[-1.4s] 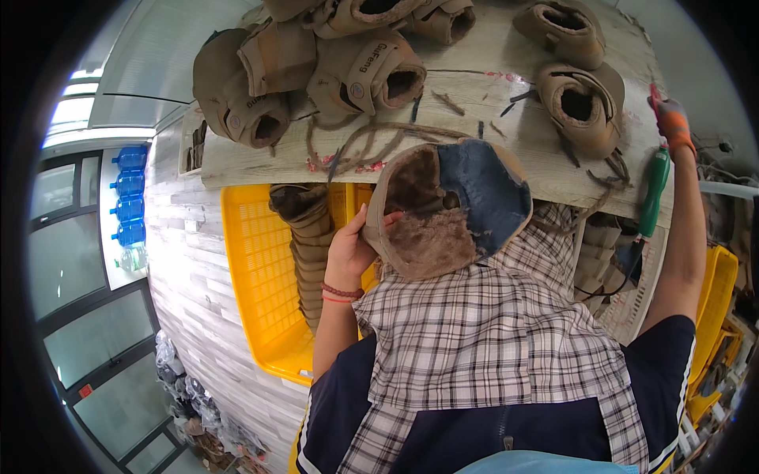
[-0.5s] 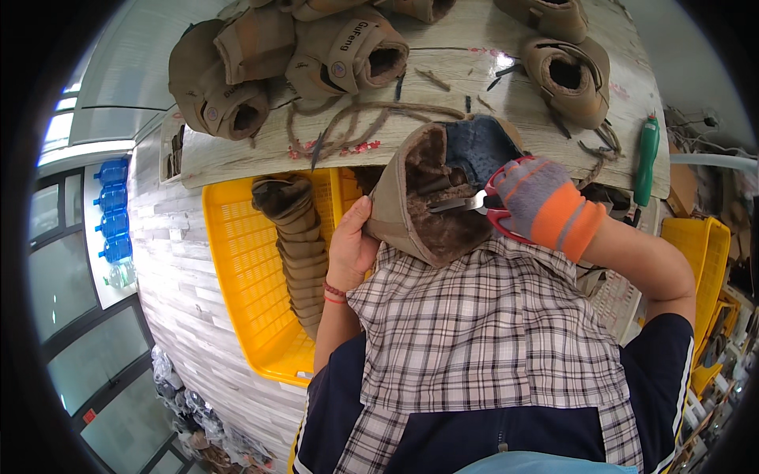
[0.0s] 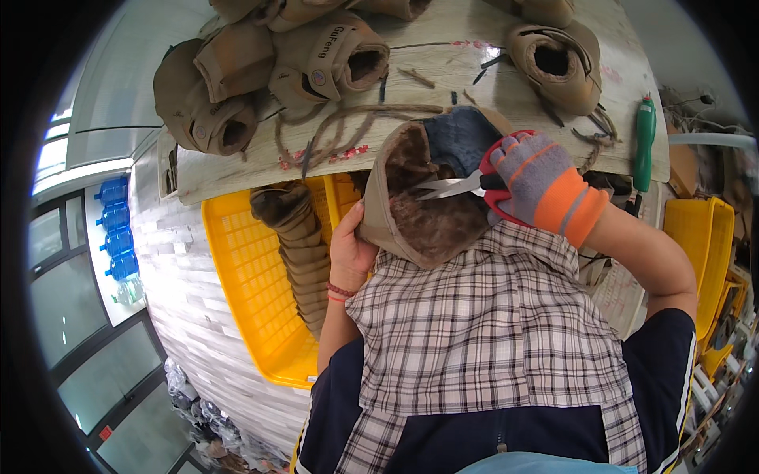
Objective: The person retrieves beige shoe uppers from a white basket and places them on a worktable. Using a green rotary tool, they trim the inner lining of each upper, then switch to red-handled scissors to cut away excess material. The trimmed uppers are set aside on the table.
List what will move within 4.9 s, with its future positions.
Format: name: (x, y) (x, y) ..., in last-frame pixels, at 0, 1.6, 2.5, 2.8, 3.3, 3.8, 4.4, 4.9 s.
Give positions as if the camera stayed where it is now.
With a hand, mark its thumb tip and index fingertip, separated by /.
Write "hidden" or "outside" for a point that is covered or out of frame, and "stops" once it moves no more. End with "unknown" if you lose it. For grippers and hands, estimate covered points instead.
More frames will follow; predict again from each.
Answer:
red-handled scissors: (477, 182) (607, 135) (608, 148) (560, 143) (558, 156) (535, 123) (629, 186) (570, 171)
beige fur-lined shoe upper: (433, 187) (480, 230) (480, 230) (480, 230) (480, 230) (480, 230) (449, 185) (467, 173)
beige fur-lined shoe upper: (555, 66) (555, 66) (482, 72) (444, 104) (470, 122) (482, 111) (576, 182) (540, 189)
left hand: (356, 204)/(373, 192) (379, 168)/(377, 176) (359, 75)/(391, 66) (327, 144)/(354, 128) (350, 155)/(378, 138) (373, 142)/(395, 125) (372, 180)/(382, 173) (418, 183)/(428, 159)
right hand: (494, 198)/(499, 170) (594, 139)/(608, 135) (598, 178)/(629, 155) (576, 175)/(596, 145) (566, 191)/(589, 158) (551, 147)/(569, 122) (580, 188)/(596, 165) (519, 192)/(533, 166)

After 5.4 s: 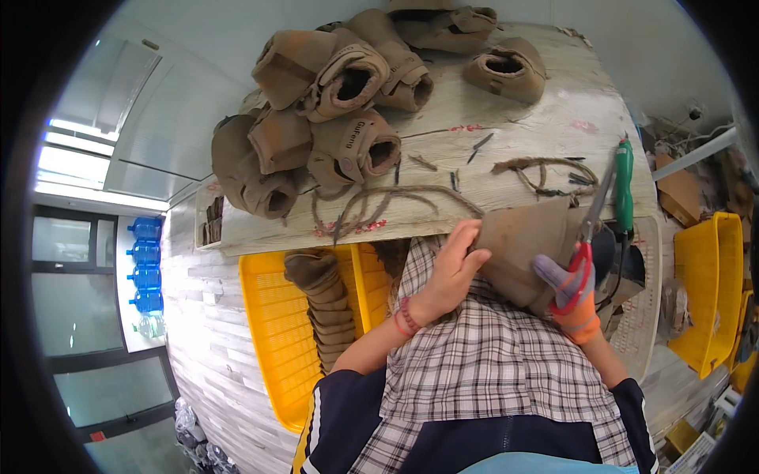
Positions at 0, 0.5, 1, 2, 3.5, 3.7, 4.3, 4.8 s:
red-handled scissors: (586, 237) (687, 284) (700, 313) (552, 158) (396, 241) (391, 251) (392, 248) (405, 196)
beige fur-lined shoe upper: (522, 251) (622, 260) (653, 273) (512, 170) (510, 162) stops
beige fur-lined shoe upper: (579, 249) (660, 262) (685, 293) (578, 170) (568, 164) stops
beige fur-lined shoe upper: (292, 68) (292, 68) (292, 68) (292, 68) (373, 241) (374, 242) (379, 237) (392, 236)
bunch of long brown trim strips: (374, 206) (462, 207) (462, 242) (462, 242) hidden hidden hidden hidden
loop of brown trim scraps: (546, 174) (546, 174) (589, 178) (504, 248) hidden hidden hidden hidden
left hand: (472, 239)/(473, 222) (451, 221)/(421, 179) (552, 193)/(574, 148) (377, 245)/(382, 234) (324, 275)/(332, 255) (326, 274)/(335, 255) (329, 268)/(338, 251) (329, 262)/(342, 245)
right hand: (539, 273)/(546, 254) (638, 297)/(651, 278) (664, 307)/(675, 292) (523, 172)/(534, 150) (430, 243)/(428, 224) (425, 252)/(421, 235) (429, 258)/(428, 247) (435, 192)/(433, 178)

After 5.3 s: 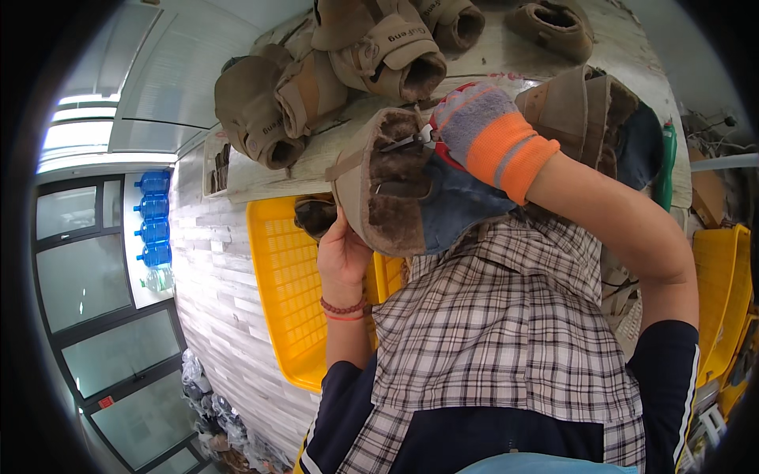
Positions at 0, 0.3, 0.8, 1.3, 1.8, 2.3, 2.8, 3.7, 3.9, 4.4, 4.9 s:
red-handled scissors: (426, 134) (426, 135) (473, 95) (719, 222) (620, 117) (598, 106) (650, 115) (451, 181) (439, 186) (434, 152) (495, 135)
beige fur-lined shoe upper: (555, 107) (555, 107) (555, 107) (555, 107) (532, 100) (505, 104) (507, 93) stops
beige fur-lined shoe upper: (410, 181) (411, 180) (347, 179) (648, 176) (609, 138) (569, 119) (580, 122) (582, 115) stops
beige fur-lined shoe upper: (391, 57) (391, 57) (391, 57) (391, 57) (391, 57) (391, 57) (365, 50) (407, 189) (410, 192) (414, 197) (420, 196)
right hand: (459, 134)/(457, 126) (462, 144)/(459, 129) (444, 114)/(465, 124) (651, 188)/(656, 152) (582, 125)/(581, 100) (569, 113)/(569, 99) (634, 109)/(633, 105) (485, 190)/(487, 167) (476, 185)/(478, 166) (465, 142)/(462, 133) (485, 176)/(500, 137)

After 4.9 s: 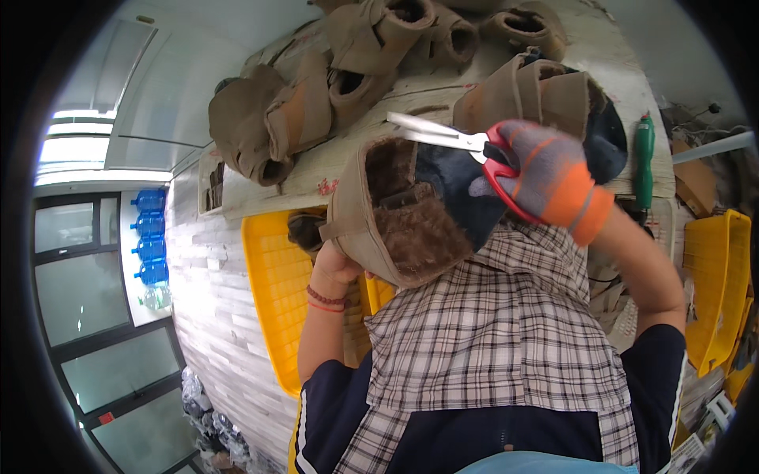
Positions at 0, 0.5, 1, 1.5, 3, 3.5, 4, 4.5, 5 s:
red-handled scissors: (478, 145) (716, 200) (639, 140) (639, 146) (632, 162) (472, 158) (398, 187) (400, 187) (508, 171)
beige fur-lined shoe upper: (409, 207) (677, 168) (632, 161) (634, 168) (583, 115) stops
beige fur-lined shoe upper: (379, 33) (379, 33) (379, 33) (379, 33) (268, 17) (370, 177) (383, 195) (389, 194) (451, 162)
left hand: (350, 226)/(374, 220) (428, 226)/(433, 206) (574, 70)/(591, 66) (480, 43)/(476, 30) (229, 61)/(232, 49) (304, 230)/(313, 200) (326, 235)/(336, 210) (327, 233)/(340, 206) (387, 241)/(382, 204)
right hand: (470, 185)/(483, 146) (630, 173)/(645, 111) (608, 133)/(620, 129) (604, 142)/(615, 134) (626, 167)/(606, 149) (504, 172)/(504, 142) (441, 195)/(438, 181) (443, 199)/(439, 178) (467, 204)/(477, 159)

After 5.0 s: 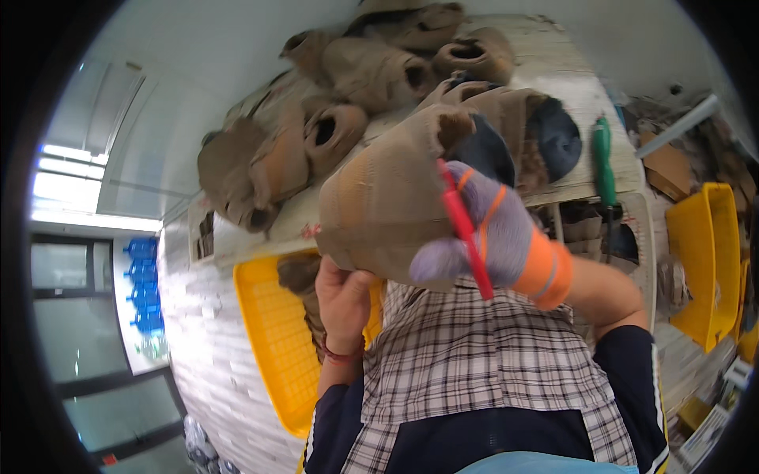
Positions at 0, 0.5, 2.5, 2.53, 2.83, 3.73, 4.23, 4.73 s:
red-handled scissors: (453, 199) (569, 136) (342, 168) (343, 167) (360, 133) (512, 64) (592, 139) (555, 127)
beige fur-lined shoe upper: (403, 199) (550, 150) (527, 133) stops
beige fur-lined shoe upper: (334, 133) (334, 133) (327, 171) (329, 171) (335, 172) (469, 89) (585, 166) (581, 150)
left hand: (363, 274)/(355, 242) (437, 110)/(428, 93) (266, 216)/(273, 193) (267, 215)/(274, 193) (268, 215)/(277, 196) (373, 140)/(371, 107) (461, 115)/(453, 93) (446, 113)/(433, 84)
right hand: (419, 233)/(427, 193) (542, 151)/(550, 131) (384, 168)/(379, 163) (385, 169)/(380, 164) (388, 135)/(388, 112) (456, 118)/(478, 55) (560, 146)/(567, 129) (533, 125)/(534, 112)

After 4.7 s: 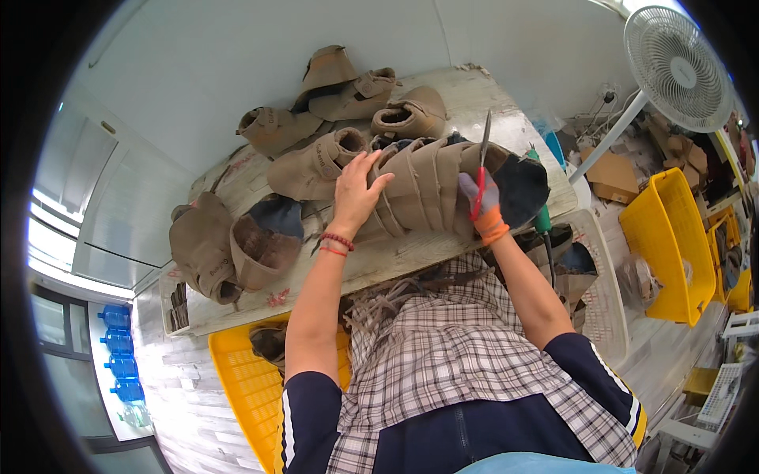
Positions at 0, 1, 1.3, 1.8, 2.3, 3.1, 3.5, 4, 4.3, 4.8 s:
red-handled scissors: (482, 172) (545, 220) (513, 223) (387, 246) (318, 278) (306, 261) (307, 253) (527, 206) (527, 196) (491, 186)
beige fur-lined shoe upper: (498, 187) (468, 188) stops
beige fur-lined shoe upper: (267, 241) (267, 241) (267, 241) (255, 278) (294, 286) (301, 290) (308, 289) (447, 209) (522, 202) (502, 189)
beige fur-lined shoe upper: (315, 164) (315, 164) (315, 164) (315, 164) (315, 164) (315, 164) (315, 164) (315, 164) (315, 164) (289, 177)
left hand: (387, 177)/(376, 154) (412, 240)/(421, 206) (248, 292)/(250, 292) (234, 334)/(238, 320) (265, 341)/(267, 320) (264, 340)/(270, 320) (262, 340)/(268, 321) (363, 230)/(371, 212) (388, 158)/(383, 148) (300, 164)/(285, 161)
right hand: (462, 174)/(463, 163) (540, 216)/(527, 208) (507, 232)/(497, 217) (400, 260)/(396, 234) (341, 277)/(339, 260) (326, 250)/(323, 235) (328, 242)/(319, 226) (449, 229)/(461, 190) (501, 189)/(515, 177) (470, 188)/(470, 189)

